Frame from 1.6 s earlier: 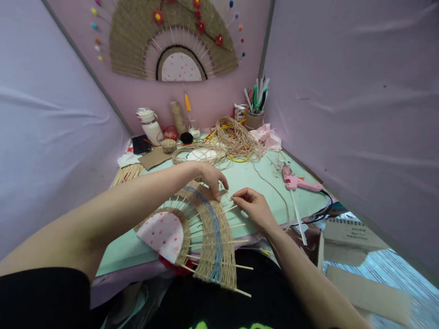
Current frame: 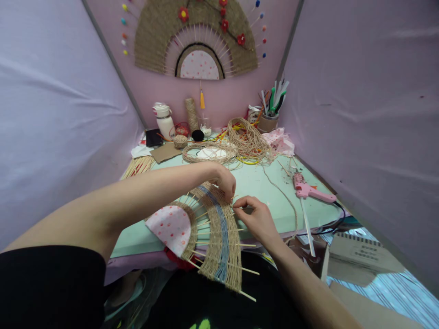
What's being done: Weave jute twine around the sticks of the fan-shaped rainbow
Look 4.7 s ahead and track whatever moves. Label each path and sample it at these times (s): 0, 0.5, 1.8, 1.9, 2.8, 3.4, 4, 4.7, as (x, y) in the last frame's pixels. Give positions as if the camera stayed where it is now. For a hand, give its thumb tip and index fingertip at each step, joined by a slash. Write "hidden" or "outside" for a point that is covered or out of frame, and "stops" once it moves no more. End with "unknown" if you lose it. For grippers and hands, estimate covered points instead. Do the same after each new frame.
long strand of jute twine: (233, 206) (233, 205) (236, 199) stops
right hand: (237, 207)/(234, 208) (238, 208)/(235, 208) (238, 201)/(241, 198) (236, 202)/(241, 198) (237, 201)/(241, 193) (234, 201)/(233, 202) (234, 200)/(235, 206) (241, 197)/(239, 205)

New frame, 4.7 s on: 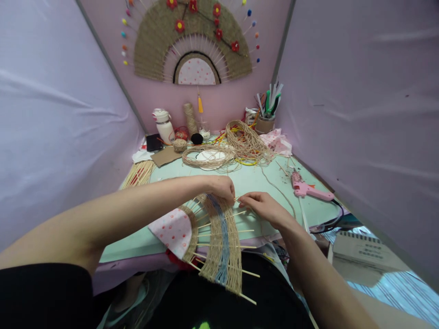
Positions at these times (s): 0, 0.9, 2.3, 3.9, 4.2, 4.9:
long strand of jute twine: (237, 199) (236, 201) (238, 196) (240, 224) (236, 229) (240, 227)
left hand: (233, 206)/(232, 204) (234, 210)/(229, 205) (235, 211)/(230, 204) (159, 229)/(149, 223) (160, 227)/(136, 214) (171, 228)/(172, 220)
right hand: (240, 198)/(238, 206) (238, 200)/(239, 207) (239, 197)/(238, 197) (248, 227)/(241, 227) (245, 235)/(235, 233) (248, 231)/(240, 231)

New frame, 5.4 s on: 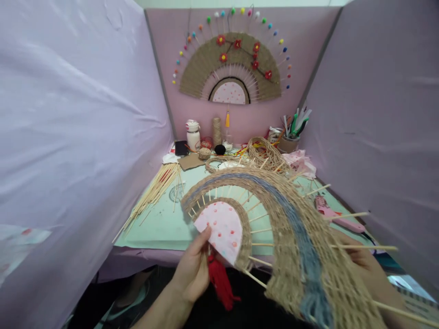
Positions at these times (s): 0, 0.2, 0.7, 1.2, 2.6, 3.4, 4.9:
fan-shaped woven rainbow with sticks: (252, 208) (269, 207) (225, 149) (209, 141) stops
long strand of jute twine: (271, 221) (275, 213) (287, 191) (291, 177) (268, 183) (273, 194) (274, 210)
left hand: (213, 229)/(220, 221) (224, 230)/(230, 222) (207, 170)/(210, 165) (198, 165)/(199, 158) stops

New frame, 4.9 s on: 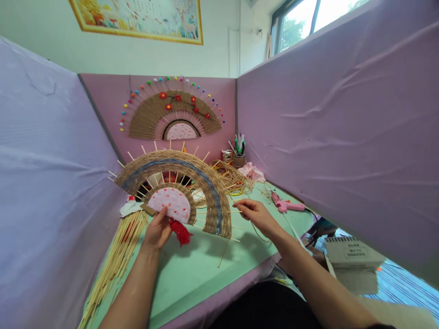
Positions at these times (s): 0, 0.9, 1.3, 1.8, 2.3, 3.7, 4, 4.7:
fan-shaped woven rainbow with sticks: (176, 182) (181, 178) (178, 178) (169, 178) (179, 181) (189, 190) (189, 192) (189, 198)
long strand of jute twine: (250, 221) (235, 205) (239, 204) (233, 216) (240, 216) (241, 224) (241, 228) (228, 216)
right hand: (238, 204)/(233, 206) (245, 213)/(234, 206) (246, 212)/(238, 206) (238, 218)/(233, 218) (243, 214)/(247, 220) (243, 222)/(246, 225) (245, 226)/(249, 227) (228, 218)/(231, 224)

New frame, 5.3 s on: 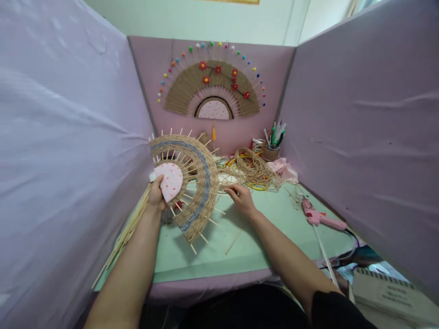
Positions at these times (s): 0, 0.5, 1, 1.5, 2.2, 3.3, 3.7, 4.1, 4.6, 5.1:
fan-shaped woven rainbow with sticks: (187, 177) (191, 180) (192, 181) (196, 184) (195, 188) (194, 200) (193, 204) (192, 208) (196, 210) (198, 213)
long strand of jute twine: (225, 188) (230, 191) (230, 191) (229, 194) (236, 187) (233, 191) (235, 191) (240, 194) (237, 193) (240, 185)
left hand: (164, 175)/(172, 170) (169, 179)/(175, 175) (170, 180)/(174, 175) (175, 181)/(182, 177) (173, 182)/(181, 180) (175, 186)/(181, 183) (174, 186)/(181, 184) (175, 189)/(182, 188) (180, 191)/(187, 190) (183, 193)/(191, 191)
right hand: (225, 188)/(225, 192) (231, 190)/(231, 193) (232, 191)/(230, 194) (230, 192)/(229, 198) (238, 186)/(238, 189) (233, 190)/(234, 195) (236, 188)/(239, 192) (242, 185)/(240, 187) (236, 189)/(235, 195) (241, 184)/(237, 184)

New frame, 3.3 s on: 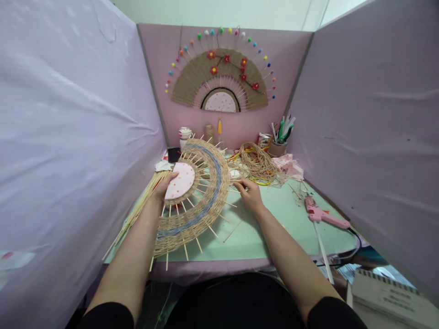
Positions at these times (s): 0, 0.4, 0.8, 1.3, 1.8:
fan-shaped woven rainbow with sticks: (197, 191) (195, 194) (194, 199) (198, 201) (200, 203)
long strand of jute twine: (235, 184) (237, 184) (242, 187) (238, 186) (242, 179)
left hand: (179, 176)/(185, 174) (178, 176)/(185, 175) (179, 179)/(186, 179) (183, 181)/(190, 181) (186, 184)/(194, 182)
right hand: (235, 183)/(235, 188) (238, 181)/(240, 186) (243, 178)/(241, 181) (237, 182)/(237, 188) (243, 178)/(240, 178)

